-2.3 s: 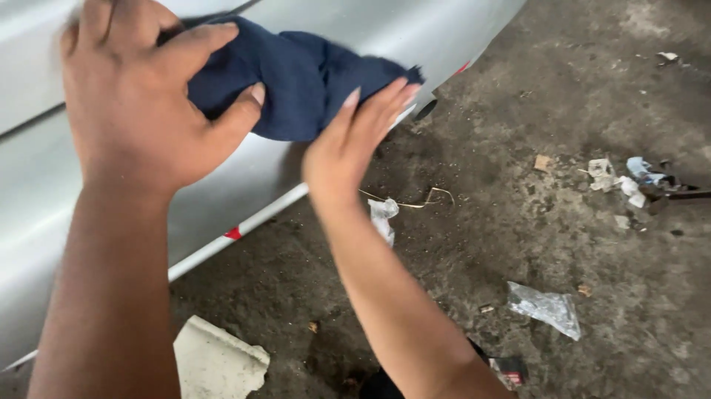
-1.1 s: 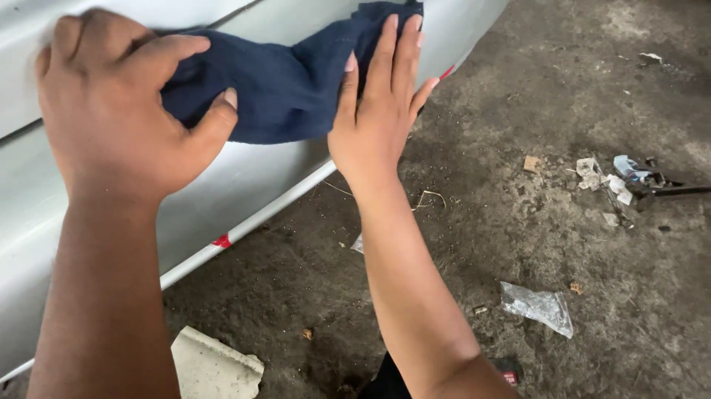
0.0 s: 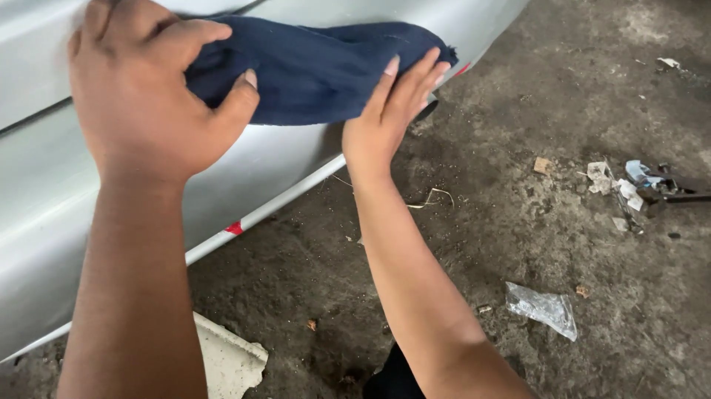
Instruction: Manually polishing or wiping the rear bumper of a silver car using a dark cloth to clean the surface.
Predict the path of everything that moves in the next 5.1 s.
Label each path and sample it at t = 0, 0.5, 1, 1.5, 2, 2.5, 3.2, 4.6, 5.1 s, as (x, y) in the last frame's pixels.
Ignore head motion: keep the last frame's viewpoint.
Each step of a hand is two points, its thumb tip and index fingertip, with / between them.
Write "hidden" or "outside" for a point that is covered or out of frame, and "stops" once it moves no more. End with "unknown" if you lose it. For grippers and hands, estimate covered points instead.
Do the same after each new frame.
dark navy cloth: (313, 73) (266, 72) (248, 107) (169, 177) (65, 228) outside (12, 269) (79, 254) (73, 253)
left hand: (243, 76)/(223, 31) (226, 66)/(222, 39) (204, 104)/(195, 72) (130, 206)/(75, 172) (26, 265)/outside outside (38, 268)/outside (136, 245)/outside (135, 241)/(35, 259)
right hand: (393, 70)/(436, 48) (294, 94)/(306, 43) (285, 127)/(302, 69) (225, 176)/(244, 110) (119, 222)/(125, 143) (86, 189)/(122, 124) (48, 261)/(40, 185) (119, 210)/(113, 155) (77, 247)/(20, 215)

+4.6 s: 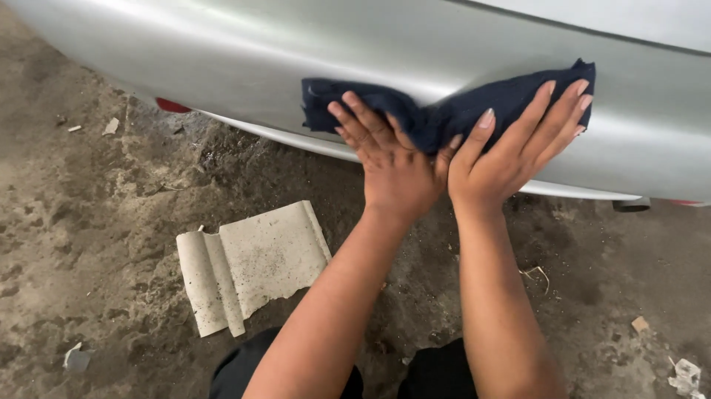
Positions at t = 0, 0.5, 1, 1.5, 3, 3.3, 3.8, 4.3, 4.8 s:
dark navy cloth: (439, 120) (421, 114) (427, 118) (441, 103) (156, 20) (116, 32) (220, 91) (330, 98) (383, 116)
left hand: (457, 141)/(382, 104) (432, 135)/(393, 98) (432, 140)/(391, 98) (437, 116)/(372, 60) (145, 35)/outside (150, 75)/(78, 24) (243, 94)/(168, 96) (314, 89)/(232, 68) (346, 111)/(271, 115)
right hand: (496, 115)/(550, 83) (449, 115)/(453, 71) (466, 107)/(493, 62) (527, 95)/(571, 67) (163, 4)/outside outside (228, 63)/outside (379, 88)/(426, 36) (442, 117)/(509, 85)

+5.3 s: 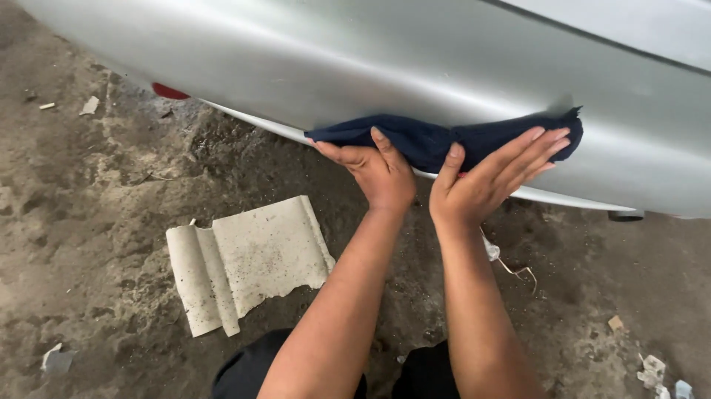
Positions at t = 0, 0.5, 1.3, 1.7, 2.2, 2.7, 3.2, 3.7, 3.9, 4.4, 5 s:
dark navy cloth: (439, 144) (444, 122) (512, 130) (503, 121) (500, 125) (553, 146) (546, 150) (529, 126) (526, 128) (510, 131) (521, 128)
left hand: (374, 133)/(317, 147) (431, 103)/(364, 80) (535, 119)/(506, 58) (552, 150)/(539, 82) (573, 155)/(536, 79) (574, 151)/(548, 86) (569, 147)/(540, 76) (523, 114)/(497, 48) (528, 110)/(495, 46) (524, 118)/(502, 54) (527, 122)/(532, 70)
right hand: (461, 148)/(540, 132) (471, 137)/(527, 98) (580, 156)/(650, 164) (521, 184)/(485, 173) (528, 179)/(540, 199) (577, 157)/(648, 139) (595, 151)/(671, 135) (603, 151)/(677, 135) (598, 150)/(672, 140) (531, 143)/(596, 109) (535, 141)/(597, 106)

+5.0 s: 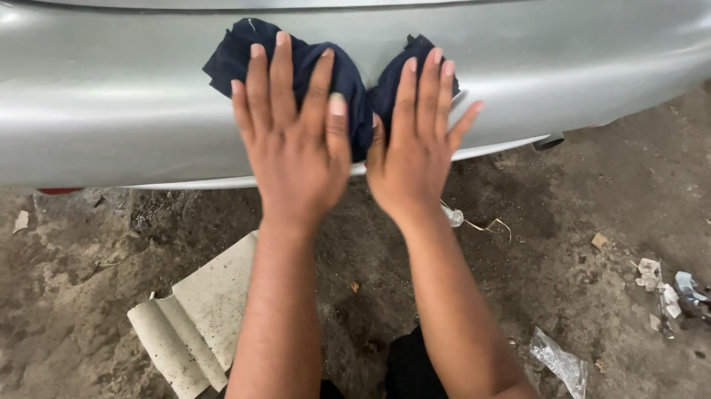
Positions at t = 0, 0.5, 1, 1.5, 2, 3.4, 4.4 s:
dark navy cloth: (353, 105) (331, 106) (353, 101) (354, 118) (327, 91) (372, 117) (336, 99)
left hand: (335, 101)/(327, 52) (309, 92)/(202, 39) (313, 93)/(229, 37) (331, 103)/(271, 41) (328, 100)/(273, 41) (378, 137)/(298, 55) (337, 94)/(298, 54)
right hand: (381, 110)/(419, 59) (406, 109)/(441, 59) (452, 88)/(511, 48) (402, 101)/(455, 51) (360, 135)/(372, 81) (440, 97)/(477, 53) (364, 128)/(371, 80)

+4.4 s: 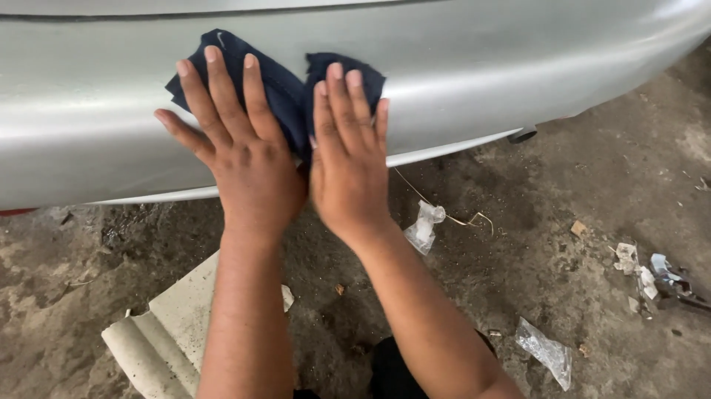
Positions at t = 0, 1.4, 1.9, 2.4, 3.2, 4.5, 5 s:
dark navy cloth: (291, 102) (332, 118) (341, 112) (288, 122) (288, 123) (336, 112) (458, 81)
left hand: (293, 97)/(245, 57) (328, 146)/(249, 57) (316, 137)/(232, 53) (285, 145)/(227, 55) (283, 147)/(223, 57) (355, 107)/(288, 45) (431, 117)/(467, 20)
right hand: (325, 131)/(327, 81) (389, 99)/(407, 53) (443, 82)/(467, 46) (342, 116)/(349, 67) (365, 122)/(361, 64) (383, 111)/(398, 63) (477, 95)/(515, 51)

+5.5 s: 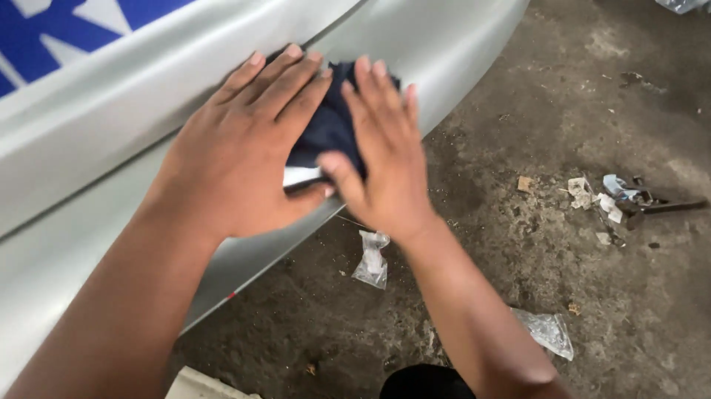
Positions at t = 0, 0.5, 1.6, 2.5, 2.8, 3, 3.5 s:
dark navy cloth: (328, 122) (335, 64) hidden hidden hidden hidden hidden
left hand: (330, 189)/(326, 73) (336, 130)/(327, 40) unknown
right hand: (325, 163)/(346, 84) (316, 95)/(328, 42) unknown

